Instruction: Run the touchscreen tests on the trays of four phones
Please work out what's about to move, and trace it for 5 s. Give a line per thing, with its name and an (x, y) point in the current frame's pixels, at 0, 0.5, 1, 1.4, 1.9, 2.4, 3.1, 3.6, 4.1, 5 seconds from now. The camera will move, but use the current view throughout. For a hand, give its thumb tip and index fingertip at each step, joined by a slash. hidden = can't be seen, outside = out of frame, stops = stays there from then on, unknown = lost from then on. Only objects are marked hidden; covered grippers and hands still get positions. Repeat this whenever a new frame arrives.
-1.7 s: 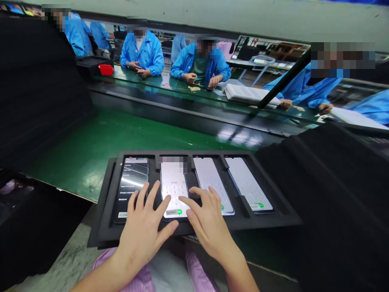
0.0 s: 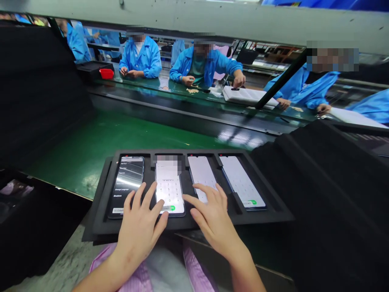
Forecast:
black foam tray holding four phones: (188, 188) (188, 188) (188, 188) (188, 188) (188, 188) (188, 188) (181, 189) (177, 189) stops
left hand: (164, 209)/(163, 203) (217, 220)/(206, 199) (217, 218)/(207, 199) (216, 214)/(205, 190) (215, 208)/(205, 188) (217, 216)/(205, 197) (203, 225)/(204, 197) (254, 231)/(239, 202) (252, 226)/(236, 206) (250, 222)/(237, 198)
right hand: (193, 207)/(182, 197) (240, 196)/(221, 195) (237, 198)/(220, 199) (232, 198)/(214, 194) (241, 200)/(223, 194) (234, 200)/(219, 198) (280, 196)/(272, 189) (282, 207)/(258, 195) (271, 208)/(248, 201) (269, 206)/(249, 203)

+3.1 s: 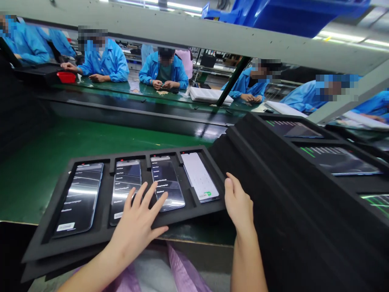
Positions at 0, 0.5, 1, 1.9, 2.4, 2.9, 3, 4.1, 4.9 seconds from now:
left hand: (166, 223)/(165, 194) (207, 216)/(196, 193) (207, 212)/(195, 197) (205, 209)/(195, 189) (207, 212)/(199, 189) (61, 209)/(58, 185) (27, 209)/(33, 186) (56, 209)/(70, 194) (37, 235)/(62, 210)
right hand: (228, 180)/(225, 175) (227, 190)/(212, 183) (220, 192)/(206, 190) (219, 191)/(206, 192) (222, 193)/(208, 189) (218, 191)/(205, 185) (216, 187)/(205, 182) (177, 187)/(174, 176) (188, 180)/(182, 176)

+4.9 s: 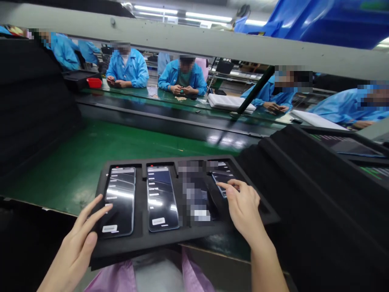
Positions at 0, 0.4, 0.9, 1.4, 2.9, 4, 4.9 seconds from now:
left hand: (93, 229)/(109, 207) (106, 196)/(111, 186) (101, 189)/(108, 182) (103, 191)/(112, 185) (104, 191)/(110, 180) (106, 192)/(115, 183) (105, 192)/(114, 183)
right hand: (229, 191)/(217, 187) (175, 175)/(169, 171) (167, 180)/(160, 179) (171, 180)/(165, 179) (217, 171)/(207, 171) (180, 181)/(172, 177) (233, 171)/(222, 171)

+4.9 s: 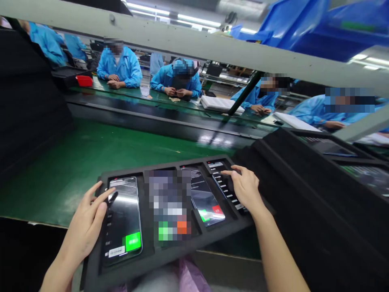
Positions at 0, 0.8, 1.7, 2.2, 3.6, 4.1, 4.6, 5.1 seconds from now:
right hand: (232, 173)/(221, 173) (262, 211)/(241, 206) (173, 255)/(168, 236) (179, 205)/(173, 197) (237, 180)/(225, 177) (256, 210)/(239, 206) (217, 227)/(202, 217) (190, 214)/(177, 207)

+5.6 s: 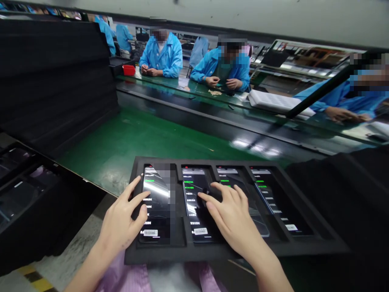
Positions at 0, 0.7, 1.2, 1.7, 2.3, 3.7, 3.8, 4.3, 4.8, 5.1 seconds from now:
left hand: (142, 203)/(148, 194) (140, 201)/(143, 188) unknown
right hand: (211, 203)/(200, 195) (282, 199)/(260, 192) (329, 228)/(294, 214) (310, 244)/(279, 227) (213, 237)/(198, 229) (249, 224)/(227, 213) (265, 226)/(242, 213) (318, 231)/(286, 216) (327, 222)/(296, 210) (334, 224)/(302, 210)

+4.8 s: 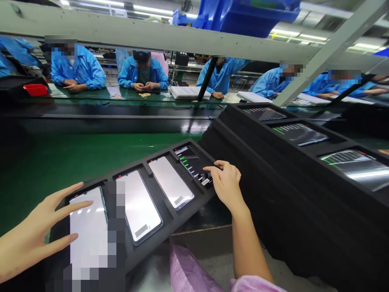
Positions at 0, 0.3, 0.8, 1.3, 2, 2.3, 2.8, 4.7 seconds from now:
left hand: (82, 224)/(93, 203) (85, 228)/(112, 202) (91, 223)/(125, 195) (93, 226)/(125, 194) (93, 227)/(133, 193) (89, 230)/(129, 194) (95, 223)/(129, 191) (68, 263)/(54, 231)
right hand: (214, 170)/(203, 170) (216, 169)/(205, 168) (216, 175)/(205, 180) (207, 172)/(197, 172) (182, 177)/(189, 160) (179, 179)/(186, 161) (180, 179)/(184, 163) (172, 215)/(165, 209)

